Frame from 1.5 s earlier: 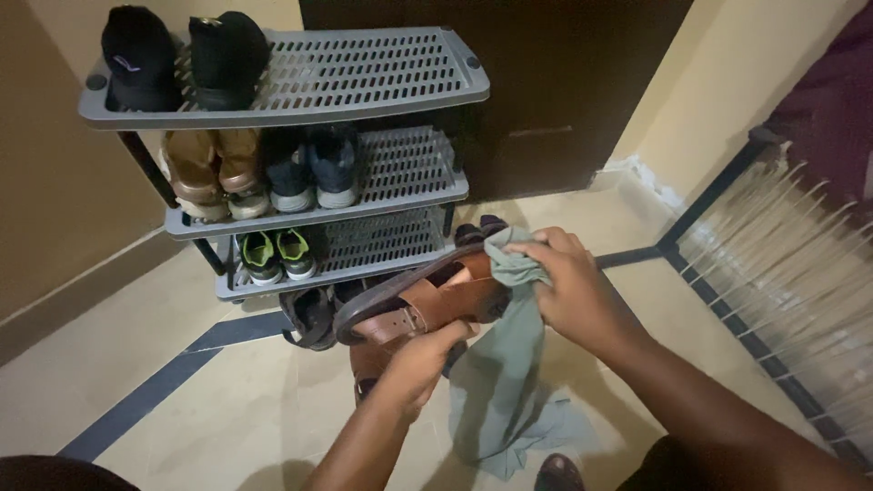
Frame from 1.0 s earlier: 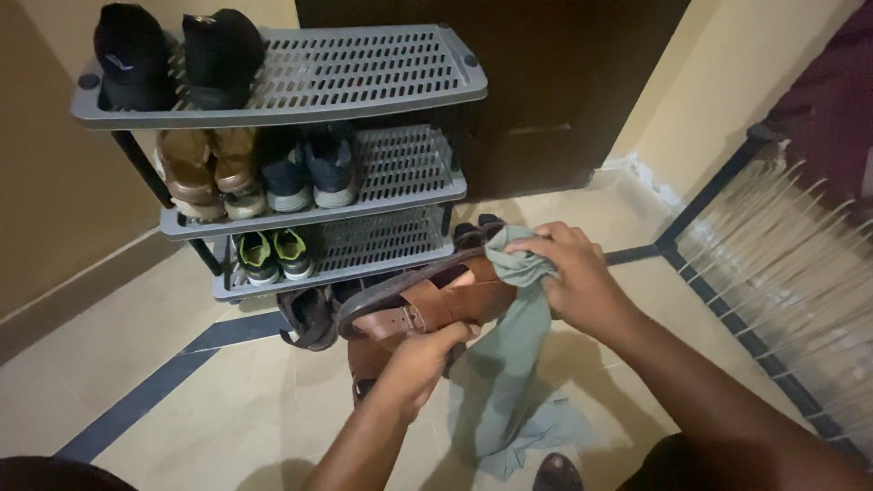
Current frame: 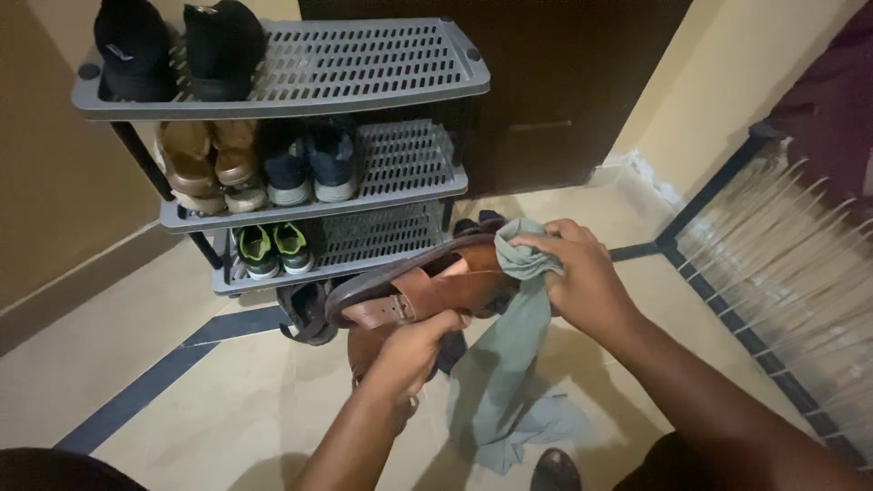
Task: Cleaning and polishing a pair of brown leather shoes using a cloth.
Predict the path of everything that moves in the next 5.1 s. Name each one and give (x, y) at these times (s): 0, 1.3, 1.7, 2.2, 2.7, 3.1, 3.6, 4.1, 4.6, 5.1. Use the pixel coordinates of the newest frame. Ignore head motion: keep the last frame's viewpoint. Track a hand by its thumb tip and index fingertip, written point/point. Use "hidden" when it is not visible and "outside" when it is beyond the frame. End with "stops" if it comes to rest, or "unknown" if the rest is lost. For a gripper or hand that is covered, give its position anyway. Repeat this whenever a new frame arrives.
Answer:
brown leather sandal shoe: (436, 284) (427, 277) (423, 288) (426, 293) (425, 287) (415, 256) (430, 263) (441, 252) (447, 261) (447, 250)
pale green cloth: (507, 352) (489, 361) (487, 363) (483, 372) (474, 380) (483, 374) (460, 389) (464, 374) (475, 403) (463, 388)
left hand: (461, 319)/(463, 322) (360, 263)/(440, 241) (375, 275)/(451, 256) (371, 270)/(453, 259) (361, 268)/(443, 252) (290, 263)/(406, 223) (317, 271)/(410, 241) (321, 261)/(423, 233) (333, 265)/(421, 244) (339, 268)/(406, 239)
right hand: (558, 278)/(517, 243) (470, 264)/(466, 241) (459, 279)/(447, 248) (446, 292)/(436, 267) (463, 315)/(413, 283) (465, 298)/(455, 250) (468, 343)/(406, 307) (478, 319)/(429, 281) (464, 335)/(427, 298) (471, 331)/(445, 271)

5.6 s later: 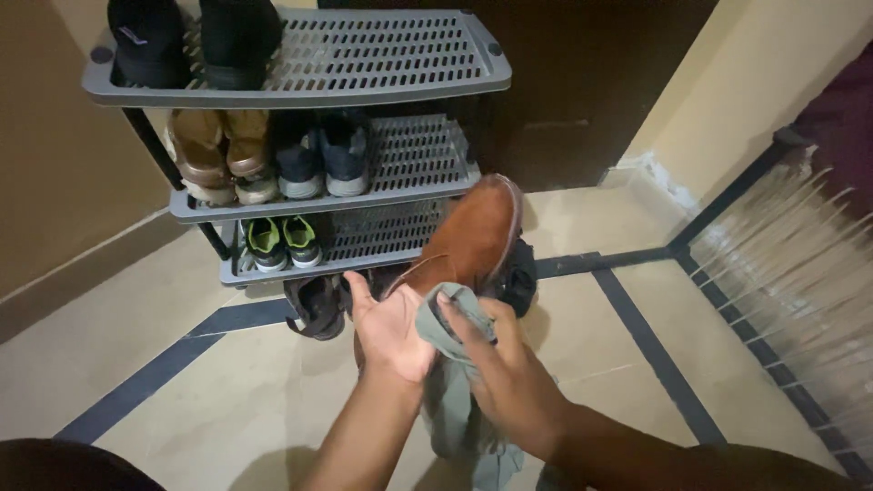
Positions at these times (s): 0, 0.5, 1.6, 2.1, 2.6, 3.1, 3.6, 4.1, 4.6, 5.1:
brown leather sandal shoe: (456, 254) (463, 251) (453, 322) (412, 300) (405, 309) (393, 310) (447, 291) (446, 290) (445, 290) (455, 285)
pale green cloth: (457, 385) (498, 391) (543, 273) (492, 296) (490, 269) (543, 310) (655, 288) (666, 323) (619, 320) (581, 316)
left hand: (344, 265)/(437, 240) (399, 262)/(456, 243) (496, 346)/(493, 360) (450, 297)/(464, 279) (447, 277)/(473, 266) (436, 282)/(446, 268) (425, 265)/(440, 260) (425, 267)/(443, 256) (422, 267)/(440, 257) (434, 274)/(441, 253)
right hand: (476, 377)/(449, 303) (484, 287)/(503, 268) (630, 162)/(632, 141) (605, 221)/(630, 215) (488, 392)/(469, 355) (559, 308)/(563, 298) (712, 216)/(688, 216) (648, 262)/(644, 263) (657, 273)/(667, 271) (609, 211)/(602, 226)

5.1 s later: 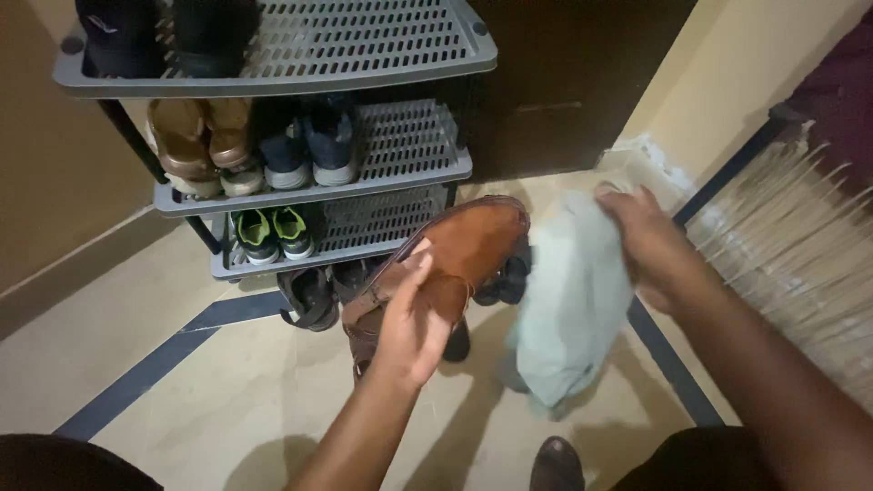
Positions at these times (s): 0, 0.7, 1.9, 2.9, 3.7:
brown leather sandal shoe: (445, 273) (435, 280) (445, 261) (438, 242) (430, 267)
pale green cloth: (573, 300) (514, 323) (507, 303) (473, 348) (564, 304)
left hand: (423, 262)/(430, 240) (465, 318)/(474, 294) (351, 251)/(444, 224) (329, 250)/(428, 223) (390, 248)/(424, 235)
right hand: (599, 194)/(592, 209) (528, 251)/(523, 224) (507, 224)/(525, 205) (480, 288)/(471, 269) (599, 238)/(604, 209)

